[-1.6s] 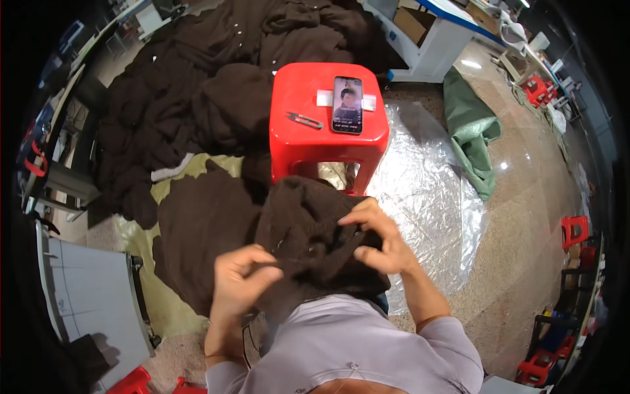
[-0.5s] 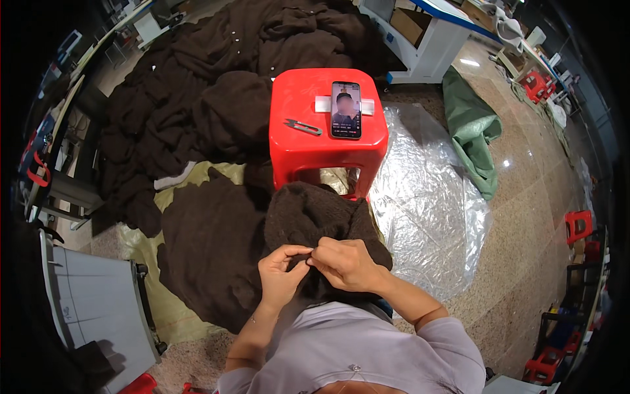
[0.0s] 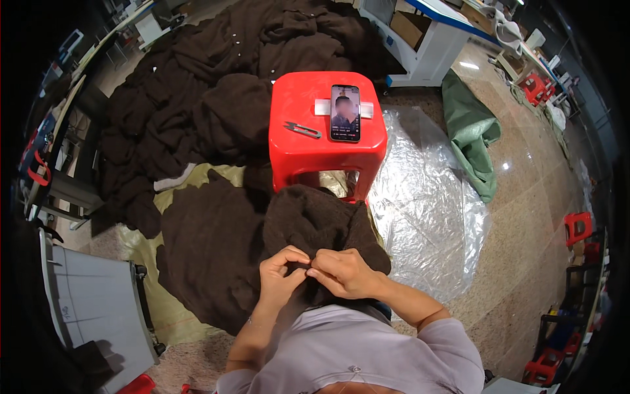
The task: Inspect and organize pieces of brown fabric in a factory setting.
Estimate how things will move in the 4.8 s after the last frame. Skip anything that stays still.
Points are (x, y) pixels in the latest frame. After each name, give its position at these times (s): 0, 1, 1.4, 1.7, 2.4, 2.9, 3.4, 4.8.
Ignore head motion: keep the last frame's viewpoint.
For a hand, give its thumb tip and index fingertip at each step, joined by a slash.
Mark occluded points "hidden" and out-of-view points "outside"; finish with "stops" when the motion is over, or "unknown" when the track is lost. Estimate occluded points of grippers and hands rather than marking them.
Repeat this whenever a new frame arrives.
brown knit garment: (320, 238) (320, 251) (320, 251) (320, 252) (322, 238) (321, 237) (319, 236) (314, 245)
left hand: (309, 269)/(307, 261) (252, 250)/(259, 247) (251, 253)/(257, 249) (248, 250)/(256, 248) (303, 253)/(306, 251) (299, 252)/(303, 250) (308, 267)/(303, 260) (314, 316)/(326, 290)
right hand: (310, 274)/(320, 272) (379, 240)/(379, 227) (381, 234)/(382, 223) (384, 239)/(375, 224) (323, 275)/(318, 264) (318, 268)/(312, 263) (321, 271)/(311, 257) (322, 292)/(309, 277)

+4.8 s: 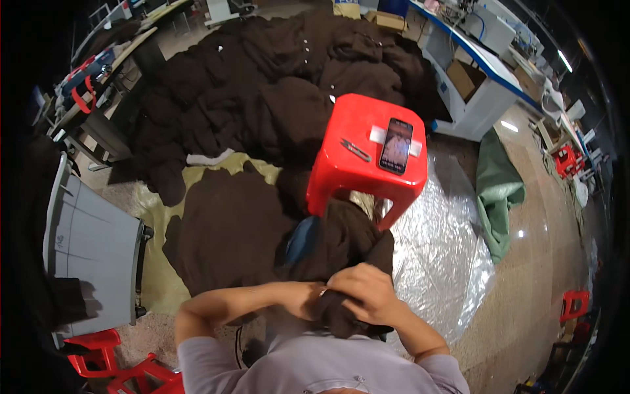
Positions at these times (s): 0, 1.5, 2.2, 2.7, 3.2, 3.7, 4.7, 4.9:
brown knit garment: (226, 236) (226, 236) (226, 236) (226, 236) (227, 244) (301, 272) (320, 276) (319, 279)
left hand: (321, 322)/(337, 301) (237, 228)/(216, 213) (208, 291)/(203, 292) (209, 271)/(214, 271) (186, 257)/(191, 250) (200, 217)/(207, 203) (268, 246)/(266, 238) (253, 253)/(250, 250)
right hand: (340, 300)/(335, 282) (337, 292)/(335, 287) (333, 295)/(333, 289) (318, 300)/(318, 292) (252, 334)/(237, 279) (420, 280)/(386, 245) (392, 279)/(391, 276) (404, 272)/(401, 270)

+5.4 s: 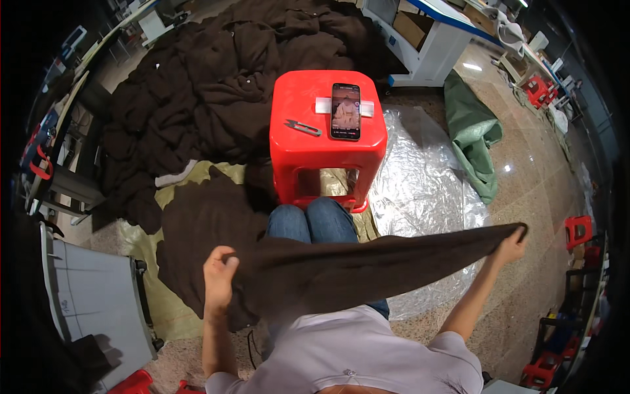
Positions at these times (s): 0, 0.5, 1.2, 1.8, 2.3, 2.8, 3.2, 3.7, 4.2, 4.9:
brown knit garment: (320, 274) (328, 266) (336, 257) (336, 254) (334, 253) (331, 256) (327, 255) (315, 266) (329, 255) (328, 254)
left hand: (239, 264)/(237, 256) (313, 262)/(315, 251) (290, 254)/(290, 247) (303, 262)/(304, 259) (298, 265)/(298, 259) (299, 267)/(298, 261) (300, 263)/(299, 259) (279, 261)/(279, 256) (299, 270)/(296, 265) (292, 253)/(295, 244)
right hand: (517, 226)/(516, 225) (400, 252)/(394, 244) (299, 286)/(296, 277) (309, 287)/(303, 275) (307, 268)/(308, 266) (311, 271)/(312, 259) (312, 265)/(316, 262) (337, 230)/(342, 224) (304, 271)/(309, 265) (299, 265)/(304, 260)

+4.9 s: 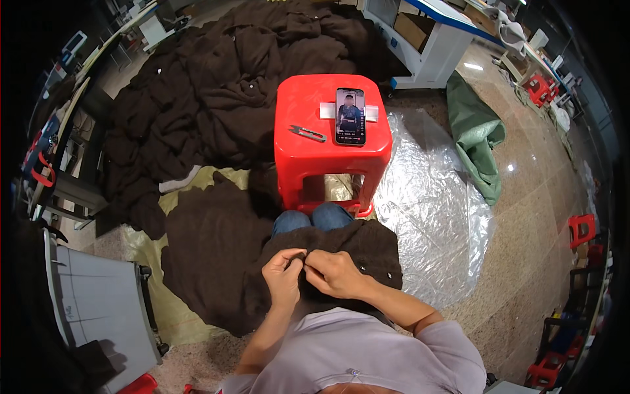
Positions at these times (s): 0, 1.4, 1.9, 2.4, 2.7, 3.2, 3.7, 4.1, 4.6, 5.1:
brown knit garment: (335, 260) (332, 268) (331, 267) (330, 266) (332, 267) (329, 269) (319, 273) (323, 271) (328, 262) (325, 263)
left hand: (298, 260)/(301, 251) (300, 267)/(301, 260) (307, 266)/(306, 260) (297, 255)/(297, 248) (288, 248)/(289, 240) (266, 235)/(273, 234) (309, 241)/(313, 241) (313, 250)/(310, 242) (307, 262)/(305, 257) (312, 261)/(315, 249)
right hand: (306, 272)/(311, 267) (305, 260)/(312, 261) (311, 260)/(315, 259) (306, 262)/(311, 260) (313, 264)/(315, 253) (377, 236)/(375, 226) (339, 260)/(333, 251) (326, 255)/(320, 251) (318, 275)/(323, 266) (326, 259)/(329, 253)

